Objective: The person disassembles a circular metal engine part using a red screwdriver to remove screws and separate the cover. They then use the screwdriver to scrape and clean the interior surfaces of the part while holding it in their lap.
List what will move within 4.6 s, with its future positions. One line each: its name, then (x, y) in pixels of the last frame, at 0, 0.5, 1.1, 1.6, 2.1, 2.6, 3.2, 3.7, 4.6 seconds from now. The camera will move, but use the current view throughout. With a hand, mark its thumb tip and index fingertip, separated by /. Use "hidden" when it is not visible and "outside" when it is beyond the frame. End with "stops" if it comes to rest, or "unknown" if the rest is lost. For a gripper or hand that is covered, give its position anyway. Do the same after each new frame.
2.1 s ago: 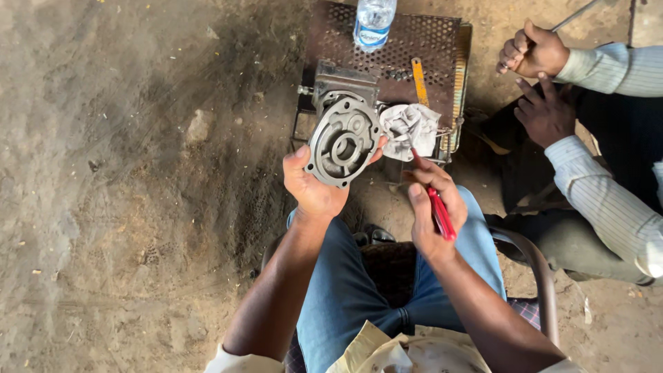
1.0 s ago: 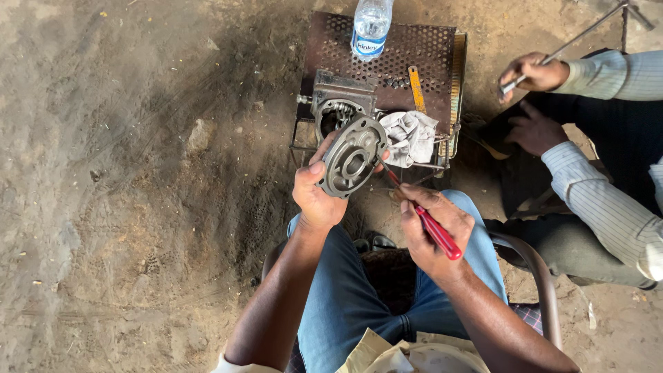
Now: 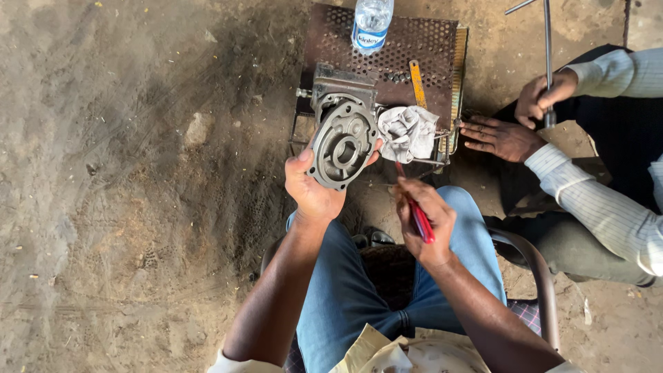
round metal engine cover: (344, 144) (344, 148) (343, 148) (343, 149) (344, 147) (345, 148) (344, 150) (342, 145) (360, 152)
red screwdriver: (412, 203) (390, 192) (380, 199) (382, 195) (392, 196) (377, 206) (396, 193) (429, 197) (429, 197)
left hand: (306, 153)/(349, 115) (306, 152)/(346, 117) (304, 152)/(344, 117) (305, 153)/(348, 118) (307, 152)/(351, 120) (304, 151)/(348, 122) (305, 149)/(349, 121) (300, 149)/(346, 117) (325, 158)/(362, 120)
right hand: (402, 199)/(403, 191) (390, 215)/(382, 194) (379, 216)/(376, 205) (383, 215)/(373, 195) (394, 216)/(383, 193) (377, 227)/(371, 208) (395, 216)/(386, 189) (418, 198)/(418, 188) (419, 195)/(416, 184)

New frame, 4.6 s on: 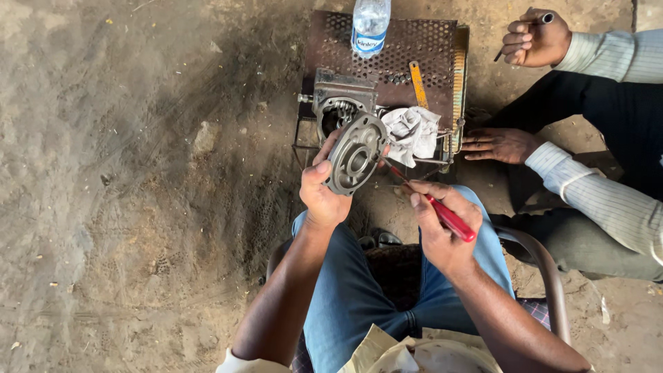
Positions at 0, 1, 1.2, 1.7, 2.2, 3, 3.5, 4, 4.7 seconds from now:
red screwdriver: (428, 198) (423, 192) (423, 194) (425, 196) (413, 197) (418, 199) (420, 200) (414, 199) (421, 198)
left hand: (322, 163)/(359, 124) (321, 163)/(353, 127) (321, 165)/(355, 128) (320, 161)/(352, 129) (311, 158)/(345, 138) (318, 159)/(354, 143) (317, 159)/(354, 143) stops
right hand: (417, 197)/(415, 185) (412, 194)/(413, 180) (412, 197)/(412, 182) (410, 194)/(409, 183) (403, 199)/(403, 184) (407, 201)/(407, 188) (407, 201)/(408, 188) (405, 202)/(405, 188) (410, 200)/(408, 186)

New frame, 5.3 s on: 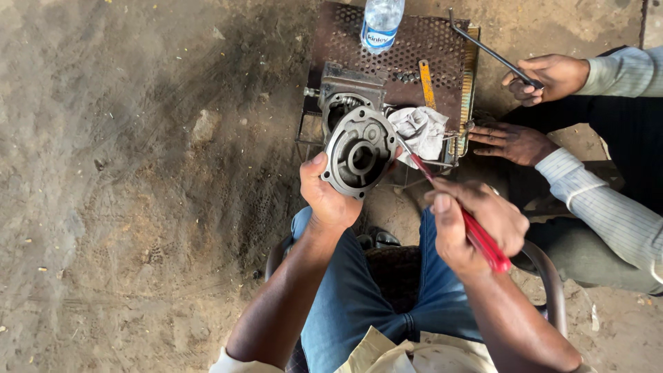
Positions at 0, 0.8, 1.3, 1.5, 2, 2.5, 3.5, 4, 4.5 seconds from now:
round metal engine cover: (360, 152) (359, 150) (360, 158) (366, 159) (363, 159) (356, 151) (370, 170) (377, 174) (382, 187)
red screwdriver: (448, 199) (424, 192) (419, 215) (413, 198) (413, 197) (427, 188) (478, 204) (415, 215) (435, 200)
left hand: (318, 156)/(359, 131) (315, 157)/(354, 133) (319, 157)/(355, 135) (323, 164)/(363, 133) (321, 159)/(355, 131) (315, 153)/(354, 129) (306, 140)/(373, 116) (320, 140)/(391, 132) (339, 157)/(399, 141)
right hand: (443, 193)/(438, 182) (403, 180)/(403, 171) (402, 196)/(401, 182) (399, 189)/(399, 178) (402, 183)/(402, 173) (414, 193)/(411, 171) (519, 218)/(461, 209) (390, 297)/(408, 276) (403, 276)/(410, 258)

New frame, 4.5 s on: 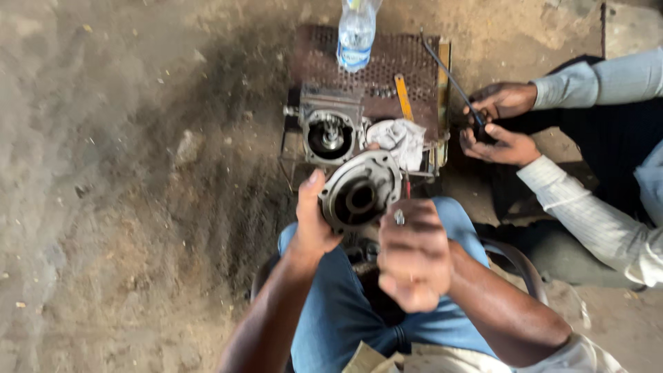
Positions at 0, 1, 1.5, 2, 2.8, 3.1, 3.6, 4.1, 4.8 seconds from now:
round metal engine cover: (360, 192) (364, 187) (362, 187) (360, 185) (358, 194) (343, 174) (333, 167) (335, 169) (338, 168)
red screwdriver: (408, 202) (395, 207) (395, 223) (396, 222) (400, 223) (403, 217) (395, 213) (401, 212) (404, 204)
left hand: (316, 165)/(376, 147) (324, 176)/(376, 149) (323, 174)/(377, 147) (318, 175)/(374, 146) (317, 175)/(371, 147) (300, 166)/(346, 130) (289, 174)/(327, 119) (296, 178)/(334, 125) (300, 175)/(341, 135)
right hand: (381, 278)/(388, 260) (382, 303)/(387, 282) (388, 319)/(388, 292) (392, 308)/(388, 282) (394, 296)/(391, 273) (399, 251)/(401, 242) (397, 233)/(393, 217) (403, 232)/(399, 216) (406, 223)/(402, 209)

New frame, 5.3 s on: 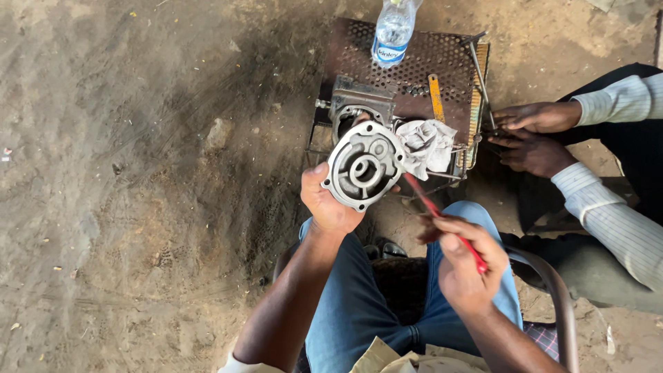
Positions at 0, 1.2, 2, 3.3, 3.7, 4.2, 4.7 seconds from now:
red screwdriver: (438, 217) (409, 224) (409, 218) (422, 193) (426, 191) (427, 195) (415, 196)
left hand: (321, 165)/(367, 137) (331, 175)/(360, 122) (333, 174)/(357, 120) (327, 164)/(369, 141) (326, 162)/(372, 138) (327, 156)/(376, 136) (332, 158)/(377, 140)
right hand: (448, 242)/(439, 223) (403, 246)/(401, 232) (403, 237)/(402, 221) (430, 212)/(423, 200) (438, 208)/(431, 187) (438, 210)/(432, 190) (421, 216)/(421, 192)

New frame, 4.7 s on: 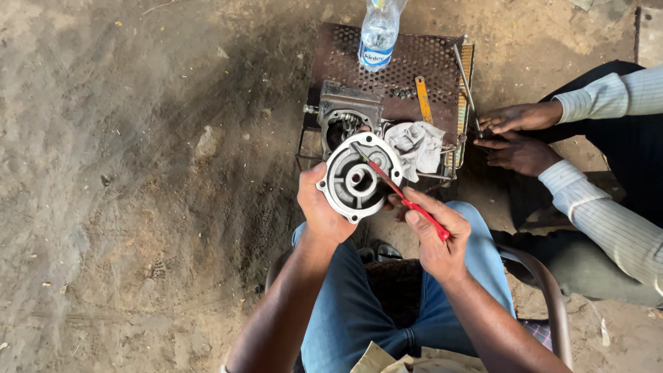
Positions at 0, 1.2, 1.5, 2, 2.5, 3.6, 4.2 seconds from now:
red screwdriver: (402, 195) (429, 185) (445, 191) (426, 195) (442, 202) (437, 231) (424, 229)
left hand: (318, 160)/(363, 141) (328, 165)/(379, 145) (327, 165)/(373, 137) (332, 164)/(373, 137) (317, 158)/(359, 140) (317, 184)/(365, 126) (331, 185)/(364, 129)
right hand: (409, 214)/(408, 191) (445, 198)/(433, 180) (461, 202)/(447, 185) (438, 202)/(428, 186) (449, 210)/(442, 193) (455, 238)/(442, 225) (431, 235)/(427, 219)

